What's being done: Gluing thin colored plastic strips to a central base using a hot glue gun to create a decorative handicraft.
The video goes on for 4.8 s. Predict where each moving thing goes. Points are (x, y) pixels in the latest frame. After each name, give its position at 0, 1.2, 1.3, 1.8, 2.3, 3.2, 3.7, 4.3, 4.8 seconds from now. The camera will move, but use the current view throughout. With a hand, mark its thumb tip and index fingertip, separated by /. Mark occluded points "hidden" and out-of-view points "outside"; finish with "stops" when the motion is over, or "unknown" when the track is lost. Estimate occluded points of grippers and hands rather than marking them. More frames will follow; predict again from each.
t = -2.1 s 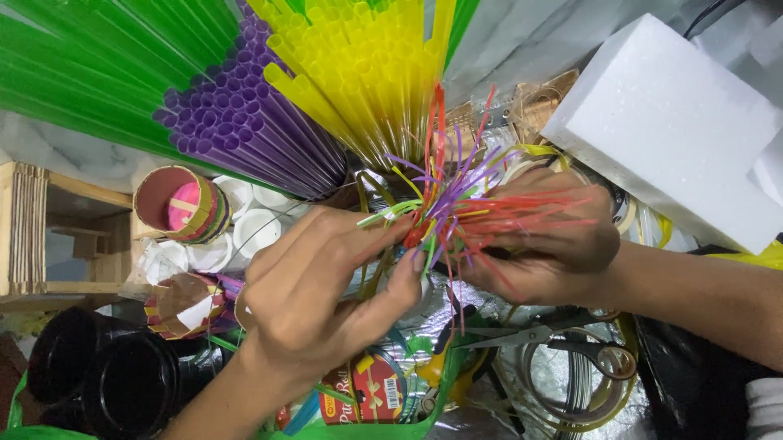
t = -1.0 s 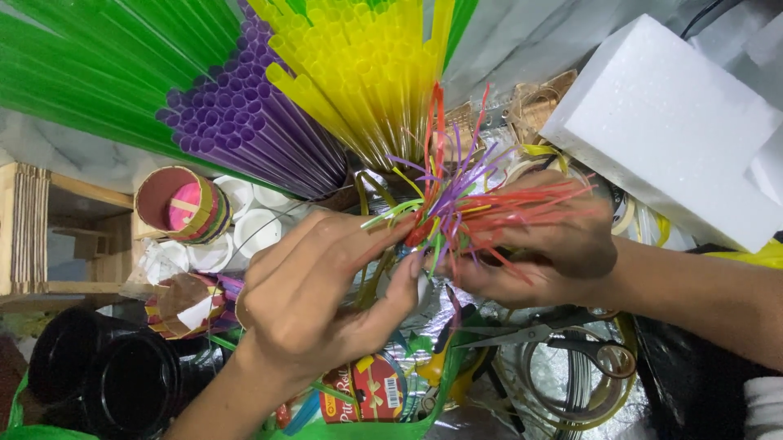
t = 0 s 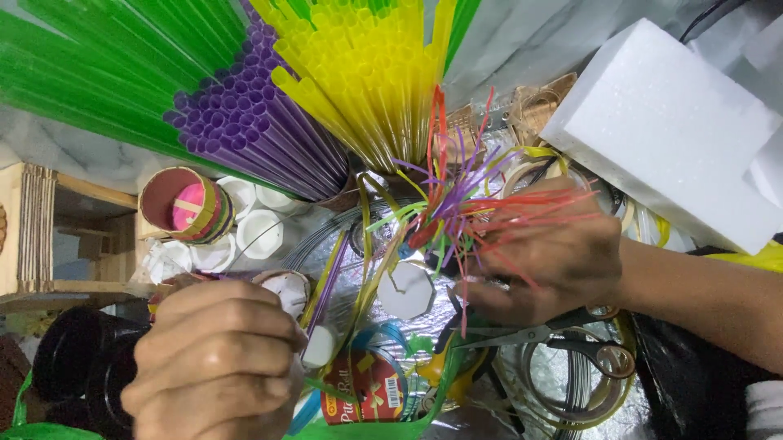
left hand: (282, 383)/(277, 397) (422, 257)/(395, 240) (429, 258)/(393, 240) (419, 255)/(399, 236) (416, 255)/(400, 238) (417, 255)/(399, 243) (418, 256)/(399, 242) (418, 255)/(399, 242) (364, 279)/(364, 261)
right hand: (479, 290)/(481, 269) (458, 270)/(468, 257) (456, 272)/(468, 262) (456, 277)/(449, 257) (473, 286)/(454, 257) (477, 279)/(445, 243) (479, 278)/(448, 246) (481, 292)/(438, 259) (505, 272)/(494, 261)

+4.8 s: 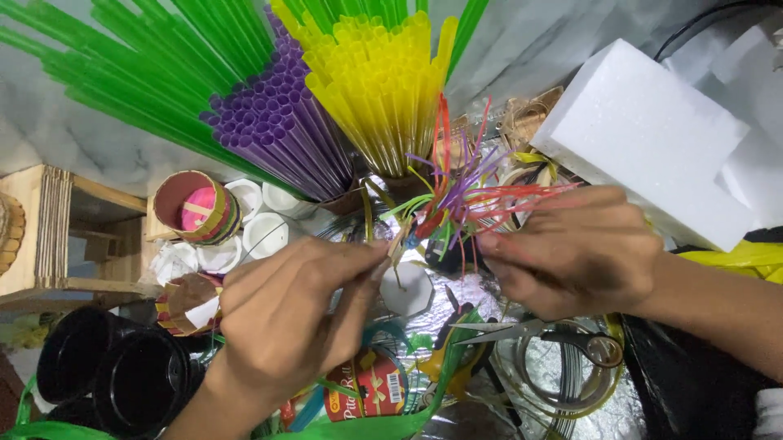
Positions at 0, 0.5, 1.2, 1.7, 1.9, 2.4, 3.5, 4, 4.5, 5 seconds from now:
black-handled scissors: (547, 332) (547, 332) hidden hidden hidden (548, 304) (495, 345) (512, 358) (526, 376) (500, 359)
green plastic sheet: (447, 369) (447, 369) (445, 370) (460, 354) (465, 354) outside (389, 302) (388, 298) (394, 291) (397, 302)
left hand: (378, 263)/(378, 246) (400, 291)/(379, 316) (410, 375)/(420, 366) (436, 396)/(445, 382) (456, 371)/(422, 352) (478, 397)/(462, 358) (393, 307)/(392, 302) (384, 297)/(385, 289) (369, 308)/(391, 297) (383, 322)/(402, 279)
right hand: (502, 261)/(493, 251) (490, 278)/(480, 263) (495, 334)/(479, 331) (535, 342)/(490, 324) (516, 327)/(523, 327) (536, 326)/(517, 300) (506, 368)/(491, 342) (538, 376)/(516, 358) (555, 362)/(507, 374) (558, 399)/(480, 335)

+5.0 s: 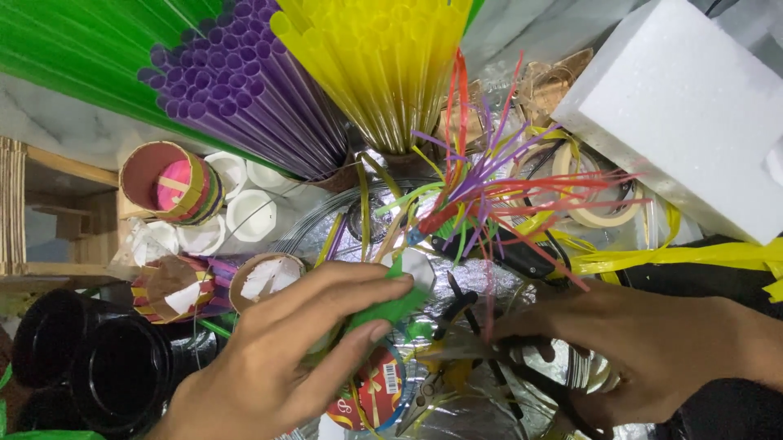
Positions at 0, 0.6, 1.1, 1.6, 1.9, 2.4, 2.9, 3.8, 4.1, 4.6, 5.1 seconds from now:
black-handled scissors: (504, 357) (494, 349) (492, 343) (488, 341) (487, 341) (487, 344) (487, 344) (492, 348) (492, 350) stops
green plastic sheet: (394, 306) (418, 313) (422, 311) (420, 311) (419, 311) (422, 316) (422, 317) (430, 325) (433, 331) (437, 334) (423, 300)
left hand: (377, 332)/(400, 283) (411, 337)/(436, 287) (416, 341)/(437, 287) (416, 338)/(436, 285) (415, 338)/(435, 286) (420, 343)/(443, 291) (420, 345)/(444, 292) (424, 351)/(450, 297) (429, 353)/(457, 305) (432, 350)/(463, 306) (417, 352)/(432, 284)
right hand: (568, 404)/(485, 333) (551, 397)/(475, 328) (545, 398)/(473, 326) (555, 392)/(470, 327) (544, 390)/(474, 328) (546, 395)/(470, 327) (545, 384)/(474, 332) (539, 390)/(477, 328) (541, 398)/(474, 332) (542, 396)/(474, 335) (567, 392)/(493, 337)

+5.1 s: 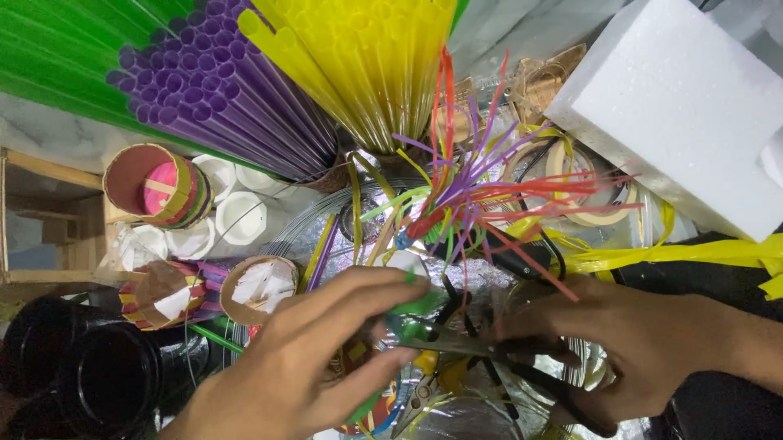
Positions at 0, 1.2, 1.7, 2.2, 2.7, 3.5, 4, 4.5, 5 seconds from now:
green plastic sheet: (414, 306) (425, 327) (443, 327) (435, 312) (440, 305) stops
left hand: (407, 359)/(422, 289) (441, 338)/(408, 302) (443, 346)/(441, 320) (444, 324)/(433, 335) (452, 318)/(421, 341) (449, 318)/(439, 330) (451, 318)/(432, 339) (456, 319)/(424, 343) (451, 319)/(424, 339)
right hand: (562, 394)/(487, 339) (533, 421)/(483, 336) (532, 420)/(489, 336) (522, 434)/(478, 329) (513, 429)/(471, 329) (511, 428)/(475, 330) (518, 437)/(476, 333) stops

